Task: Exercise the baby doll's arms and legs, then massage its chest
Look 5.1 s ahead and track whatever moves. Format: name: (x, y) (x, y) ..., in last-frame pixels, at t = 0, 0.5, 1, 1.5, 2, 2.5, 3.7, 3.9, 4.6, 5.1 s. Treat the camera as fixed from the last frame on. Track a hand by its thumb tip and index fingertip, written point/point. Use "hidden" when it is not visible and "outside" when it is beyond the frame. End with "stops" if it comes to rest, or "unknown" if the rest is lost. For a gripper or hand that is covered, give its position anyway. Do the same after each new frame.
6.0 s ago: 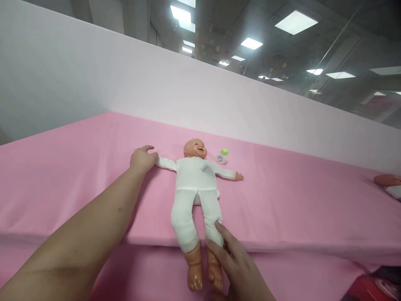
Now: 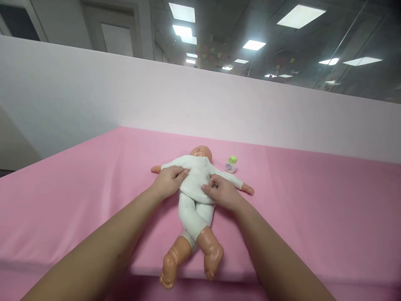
left hand: (188, 172)/(192, 172) (192, 177)/(189, 179) (197, 199)/(192, 170) (187, 206)/(190, 168) (195, 183)/(194, 173) (200, 189)/(192, 196) (200, 182)/(193, 190) (198, 181)/(198, 180) (198, 184)/(195, 187) (199, 182)/(202, 176)
right hand: (203, 186)/(211, 190) (186, 206)/(200, 184) (199, 218)/(203, 178) (210, 220)/(205, 178) (210, 185)/(210, 182) (207, 191)/(210, 198) (209, 188)/(206, 193) (212, 181)/(205, 180) (212, 186)/(204, 185) (210, 183)/(207, 177)

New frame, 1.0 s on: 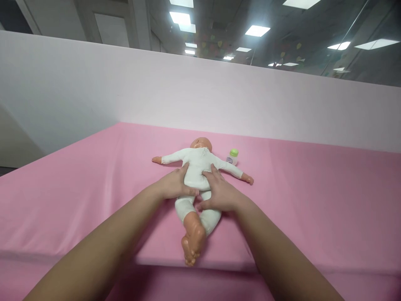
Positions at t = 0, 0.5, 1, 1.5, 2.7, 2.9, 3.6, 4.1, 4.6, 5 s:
baby doll with white cloth body: (197, 180) (199, 180) (201, 180) (202, 180) (201, 182) (203, 181) (202, 184) stops
left hand: (197, 193)/(193, 164) (188, 199)/(190, 162) (195, 176)/(194, 167) (201, 183)/(193, 189) (200, 176)/(194, 184) (199, 174)/(198, 174) (198, 178)/(196, 181) (199, 176)/(203, 170) (199, 178)/(202, 172) (198, 179)/(205, 166)
right hand: (200, 211)/(203, 172) (210, 213)/(205, 172) (210, 178)/(210, 176) (208, 184)/(211, 191) (209, 182)/(206, 186) (212, 175)/(206, 174) (212, 180)/(205, 179) (211, 177)/(208, 171) (213, 176)/(205, 173) (212, 174)/(205, 169)

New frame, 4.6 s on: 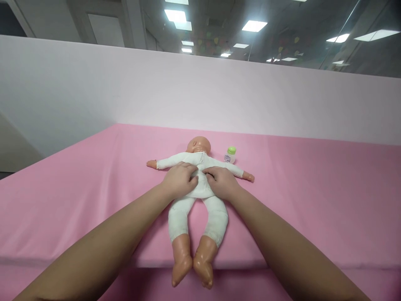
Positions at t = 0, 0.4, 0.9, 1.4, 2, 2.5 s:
left hand: (196, 177)/(200, 171) (196, 178)/(202, 164) (195, 170)/(190, 181) (196, 176)/(200, 166) (195, 179)/(200, 160) (196, 175)/(199, 161)
right hand: (210, 174)/(203, 171) (210, 173)/(203, 168) (207, 174)/(204, 177) (207, 175)/(204, 167) (205, 177)/(207, 161) (206, 175)/(207, 162)

